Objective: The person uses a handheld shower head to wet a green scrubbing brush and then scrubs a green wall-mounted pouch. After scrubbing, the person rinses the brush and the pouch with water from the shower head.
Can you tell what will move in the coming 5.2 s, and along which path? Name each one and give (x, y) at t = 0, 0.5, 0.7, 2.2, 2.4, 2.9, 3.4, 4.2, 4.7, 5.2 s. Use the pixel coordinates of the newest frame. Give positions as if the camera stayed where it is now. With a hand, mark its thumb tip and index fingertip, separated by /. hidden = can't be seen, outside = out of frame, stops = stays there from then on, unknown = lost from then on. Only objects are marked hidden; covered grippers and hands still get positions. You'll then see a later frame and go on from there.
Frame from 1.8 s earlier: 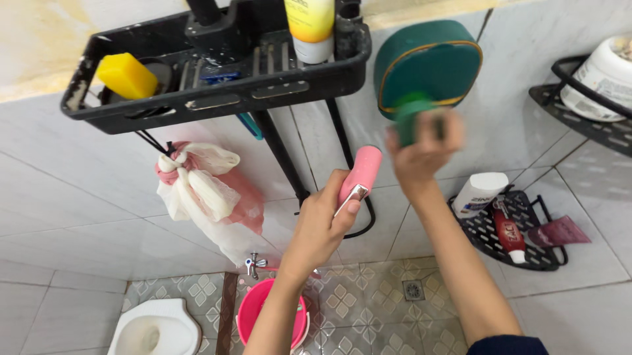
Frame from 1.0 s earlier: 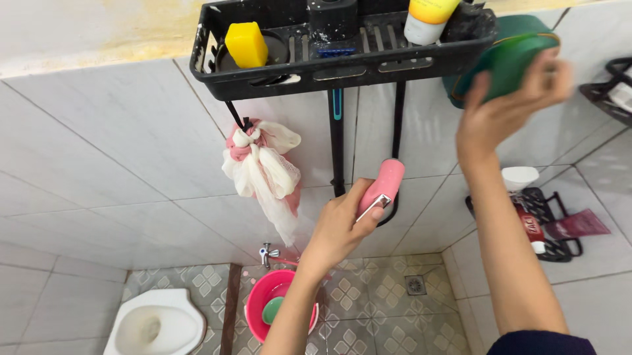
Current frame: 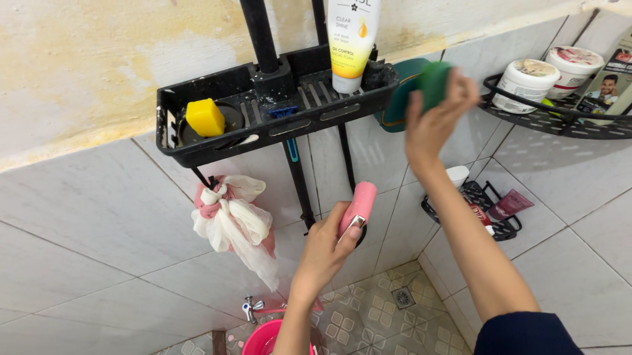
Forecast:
pink handheld sprayer with hose: (357, 213) (356, 211) (359, 211) (343, 257) (347, 273) (343, 313) (351, 335) (362, 333) (364, 333) (362, 328)
green scrubbing brush: (434, 85) (439, 108) (388, 123) (361, 231) (363, 250) (344, 287) (347, 319) (355, 316) stops
left hand: (359, 226)/(354, 211) (361, 225)/(353, 205) (366, 227)/(357, 205) (344, 271)/(339, 254) (348, 287)/(343, 271) (345, 324)/(338, 312) (353, 343)/(346, 337) (363, 339)/(357, 334) (366, 337)/(360, 335) (363, 332)/(358, 329)
right hand: (413, 89)/(457, 72) (418, 112)/(458, 102) (370, 132)/(403, 110) (370, 220)/(366, 209) (372, 235)/(352, 234) (349, 274)/(335, 278) (351, 311)/(341, 313) (365, 312)/(353, 308) stops

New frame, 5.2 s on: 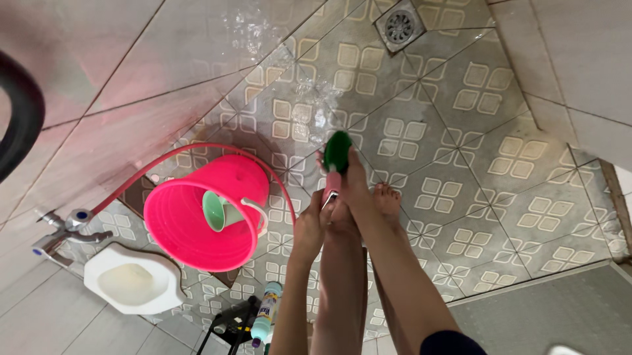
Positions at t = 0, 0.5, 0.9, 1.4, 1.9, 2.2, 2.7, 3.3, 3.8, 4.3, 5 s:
pink handheld sprayer with hose: (332, 190) (344, 174) (359, 159) (355, 151) (322, 157) (326, 167) (284, 226) outside hidden hidden hidden
green scrubbing brush: (338, 152) (347, 143) (363, 133) (366, 121) (343, 131) (337, 137) (303, 175) outside hidden hidden hidden
left hand: (331, 201)/(326, 192) (342, 184)/(338, 178) (356, 169)/(352, 166) (353, 159)/(348, 153) (322, 167)/(321, 165) (324, 178)/(321, 170) (281, 248)/(272, 223) unknown
right hand: (353, 147)/(332, 143) (360, 137)/(341, 135) (375, 130)/(362, 125) (377, 115)/(363, 112) (357, 121)/(341, 119) (349, 128)/(330, 126) (321, 166)/(304, 162) outside unknown

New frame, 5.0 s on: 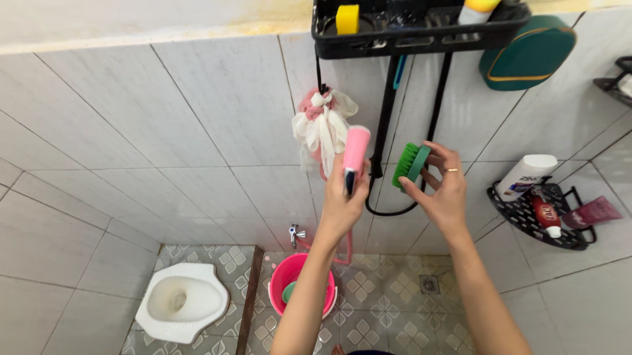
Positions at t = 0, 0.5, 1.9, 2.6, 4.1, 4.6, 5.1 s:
pink handheld sprayer with hose: (354, 160) (379, 164) (169, 354) outside outside outside outside
green scrubbing brush: (411, 166) (453, 191) outside outside outside outside outside
left hand: (364, 177)/(361, 161) (393, 176)/(382, 161) outside/(169, 349) outside outside outside outside
right hand: (400, 178)/(426, 144) (424, 200)/(434, 157) outside/(232, 334) outside outside outside outside

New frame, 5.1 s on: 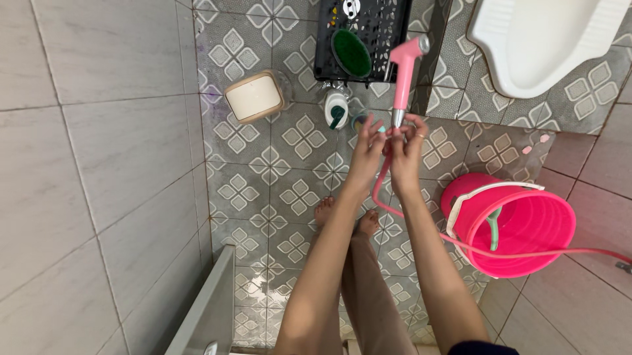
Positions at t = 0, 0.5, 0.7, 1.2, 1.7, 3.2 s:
pink handheld sprayer with hose: (404, 79) (399, 52) (396, 51) (391, 46) (382, 38) (384, 27)
left hand: (381, 133)/(371, 114) (384, 136)/(378, 119) (372, 133)/(370, 120) (376, 124)/(382, 115) (363, 121)/(367, 111) (362, 109)/(367, 101)
right hand: (394, 131)/(406, 116) (388, 109)/(401, 87) (380, 109)/(396, 87) (389, 105)/(398, 80) (375, 108)/(385, 73) (377, 96)/(388, 66)

